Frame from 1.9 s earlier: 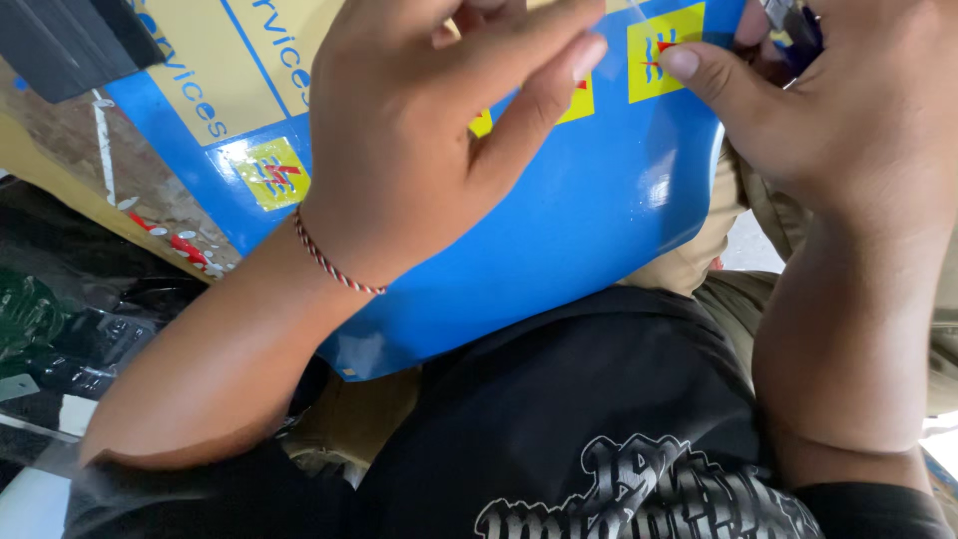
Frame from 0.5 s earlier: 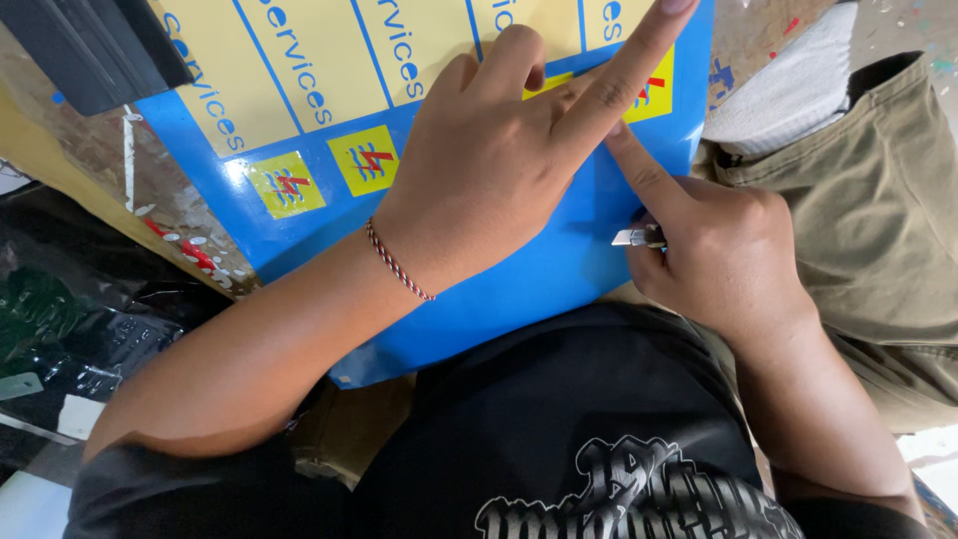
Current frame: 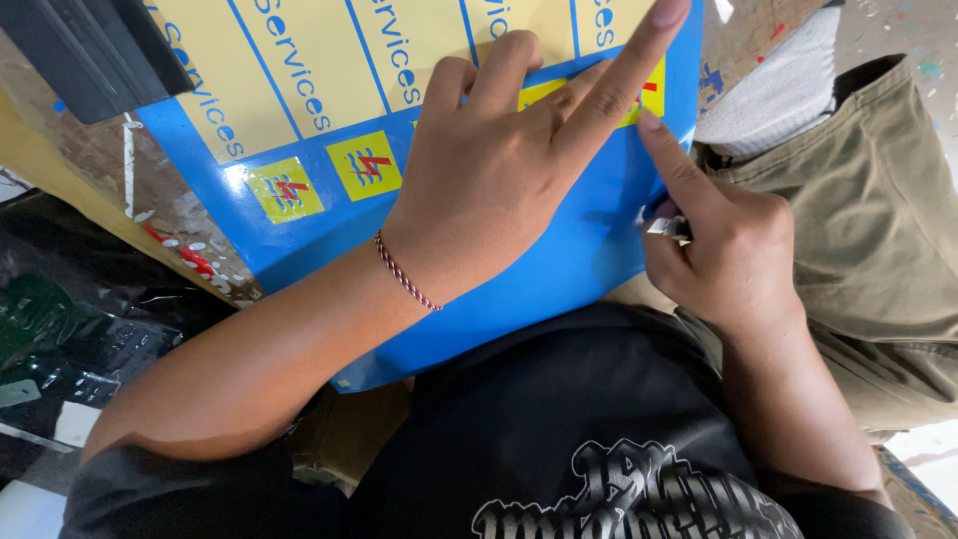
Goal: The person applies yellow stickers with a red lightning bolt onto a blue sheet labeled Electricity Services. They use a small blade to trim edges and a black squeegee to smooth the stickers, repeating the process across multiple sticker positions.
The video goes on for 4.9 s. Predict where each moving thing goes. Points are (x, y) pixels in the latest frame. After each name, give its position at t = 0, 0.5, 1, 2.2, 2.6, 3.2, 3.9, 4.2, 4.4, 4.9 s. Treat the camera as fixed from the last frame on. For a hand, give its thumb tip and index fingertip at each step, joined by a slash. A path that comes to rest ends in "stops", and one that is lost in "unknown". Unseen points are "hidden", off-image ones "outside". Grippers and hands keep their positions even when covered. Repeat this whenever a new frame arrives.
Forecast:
small utility knife: (674, 228) (664, 225) (672, 231) (633, 228) (628, 226) (612, 203) (618, 179) (649, 166) (664, 160) (683, 153)
left hand: (574, 119)/(663, 19) (545, 116)/(654, 58) (553, 123)/(635, 54) (549, 118)/(615, 48) (549, 121)/(614, 49) (539, 118)/(608, 41) (552, 109)/(615, 32) (545, 107)/(610, 34) (542, 108)/(613, 28) (544, 101)/(618, 13)
right hand: (662, 215)/(649, 118) (661, 210)/(660, 108) (664, 213)/(662, 119) (633, 220)/(605, 133) (624, 218)/(598, 129) (615, 195)/(600, 109) (619, 170)/(602, 92) (646, 155)/(623, 69) (663, 150)/(637, 67) (681, 143)/(669, 44)

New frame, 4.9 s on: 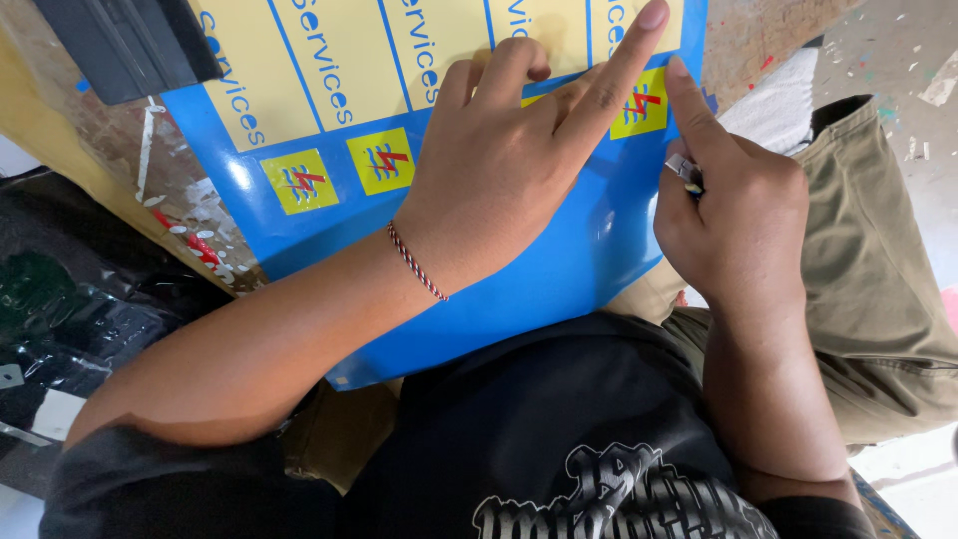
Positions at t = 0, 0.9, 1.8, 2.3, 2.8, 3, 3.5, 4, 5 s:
small utility knife: (689, 174) (760, 221) (913, 42) outside (841, 16) (857, 44) (918, 52) outside (909, 165)
blue Electricity Services sheet: (419, 132) (419, 132) (419, 132) (419, 132) (419, 132) (419, 132) (419, 132) (419, 132) (461, 65)
piece of clear transfer tape: hidden (678, 152) (813, 1) outside outside outside outside hidden hidden
left hand: (559, 114)/(644, 34) (652, 167)/(656, 145) (627, 168)/(643, 140) (614, 172)/(631, 149) (613, 167)/(626, 147) (614, 168)/(627, 149) (613, 166)/(626, 149) (625, 162)/(642, 143) (514, 78)/outside
right hand: (687, 164)/(681, 69) (686, 162)/(718, 144) outside outside outside outside outside outside (903, 113)/(886, 115)

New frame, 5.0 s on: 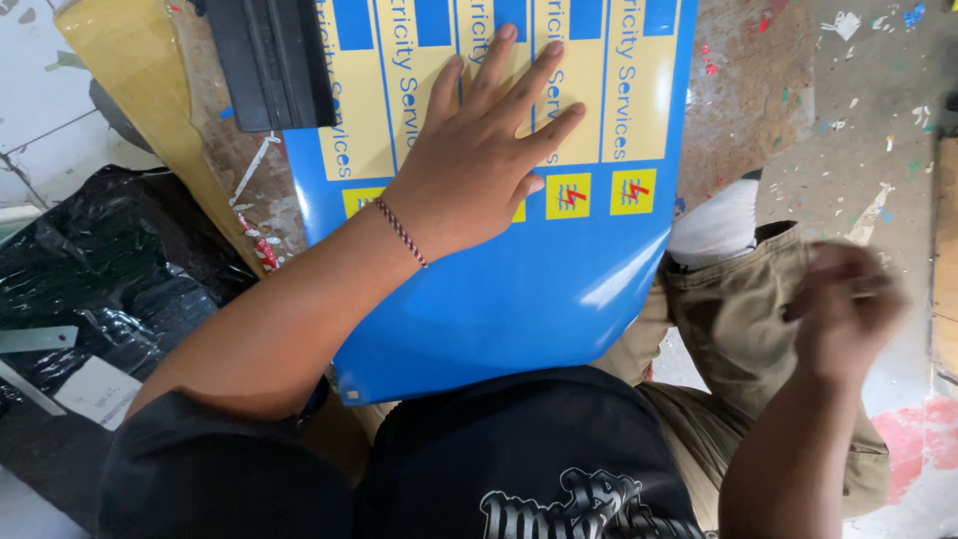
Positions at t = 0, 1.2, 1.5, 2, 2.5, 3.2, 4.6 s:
small utility knife: (831, 299) (699, 292) (705, 292) (698, 289) (699, 287) (723, 262) (724, 218)
blue Electricity Services sheet: (491, 168) (524, 170) (535, 172) (531, 164) (528, 161) (521, 166) (526, 157)
left hand: (529, 183)/(578, 112) (532, 216)/(577, 73) (531, 198)/(580, 60) (527, 179)/(577, 47) (537, 195)/(564, 45) (553, 203)/(630, 157) (577, 226)/(624, 157)
right hand: (824, 259)/(813, 258) (664, 274)/(673, 272) (668, 277)/(682, 281) (662, 273)/(677, 278) (662, 272)/(668, 275) (711, 262)/(725, 244) (692, 214)/(701, 172)

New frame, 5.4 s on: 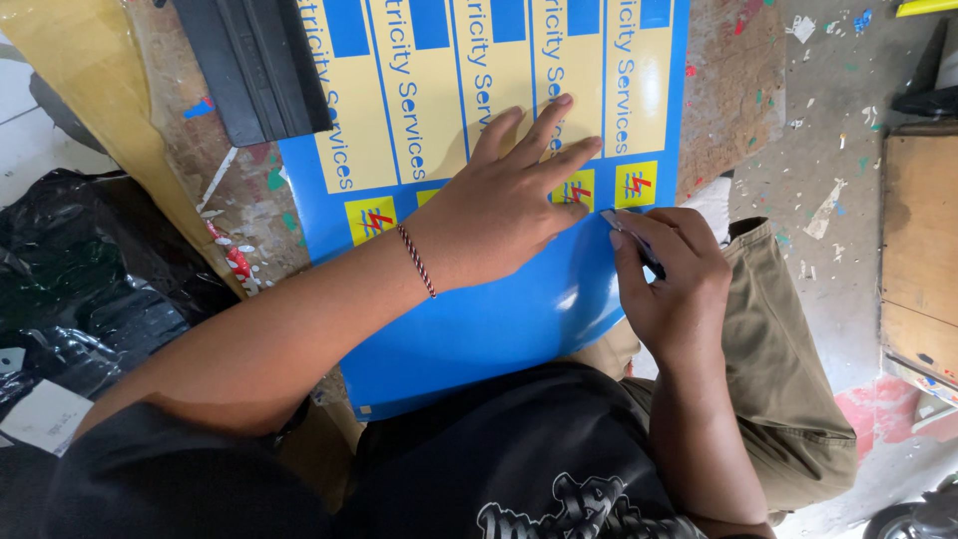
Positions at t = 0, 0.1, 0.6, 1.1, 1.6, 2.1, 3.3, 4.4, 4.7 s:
right hand: (620, 235)/(622, 213) (618, 236)/(620, 214) (616, 235)/(616, 212) (616, 235)/(617, 213) (615, 234)/(622, 213) (613, 252)/(612, 228) (609, 242)/(612, 222) (606, 247)/(603, 227) (604, 247)/(604, 226)

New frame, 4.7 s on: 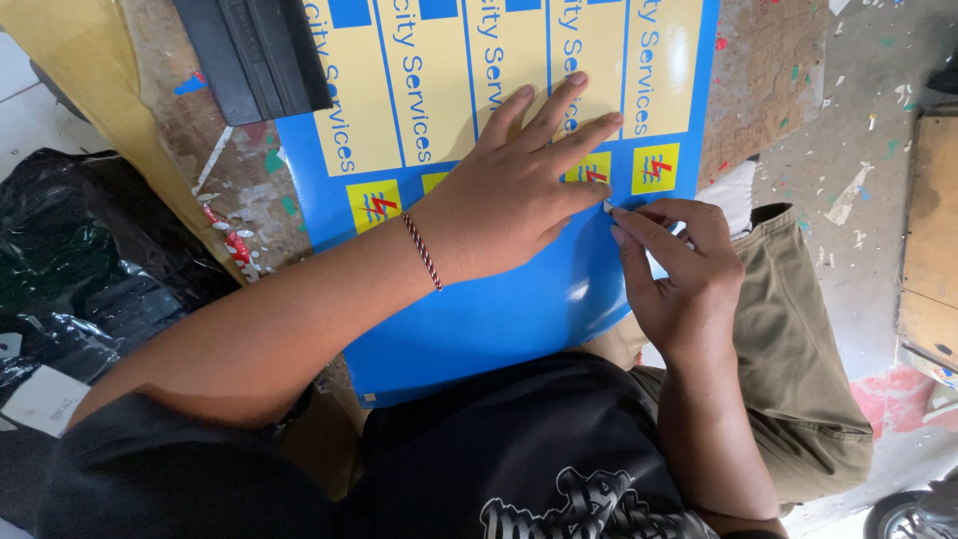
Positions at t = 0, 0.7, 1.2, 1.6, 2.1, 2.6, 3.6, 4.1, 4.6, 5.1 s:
left hand: (575, 214)/(592, 200) (575, 215)/(588, 205) (571, 226)/(588, 220) (578, 227)/(576, 216) (575, 227)/(585, 217) (575, 227)/(585, 215) (580, 226)/(575, 214) (572, 225)/(554, 213) (570, 220)/(547, 215) (584, 202)/(556, 201)

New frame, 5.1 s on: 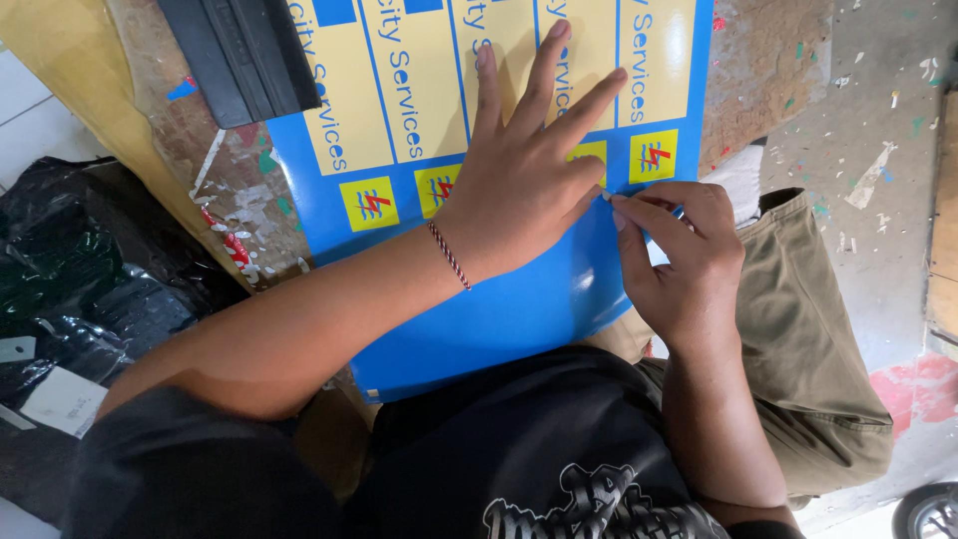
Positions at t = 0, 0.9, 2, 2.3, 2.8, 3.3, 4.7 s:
small utility knife: (666, 211) (654, 269) (636, 277) stops
left hand: (590, 191)/(561, 192) (587, 177)/(607, 148) (589, 174)/(607, 140) (592, 181)/(596, 173) (587, 179)/(621, 148) (584, 175)/(618, 159) (580, 192)/(586, 186)
right hand: (623, 217)/(620, 199) (630, 238)/(624, 189) (617, 257)/(595, 187) stops

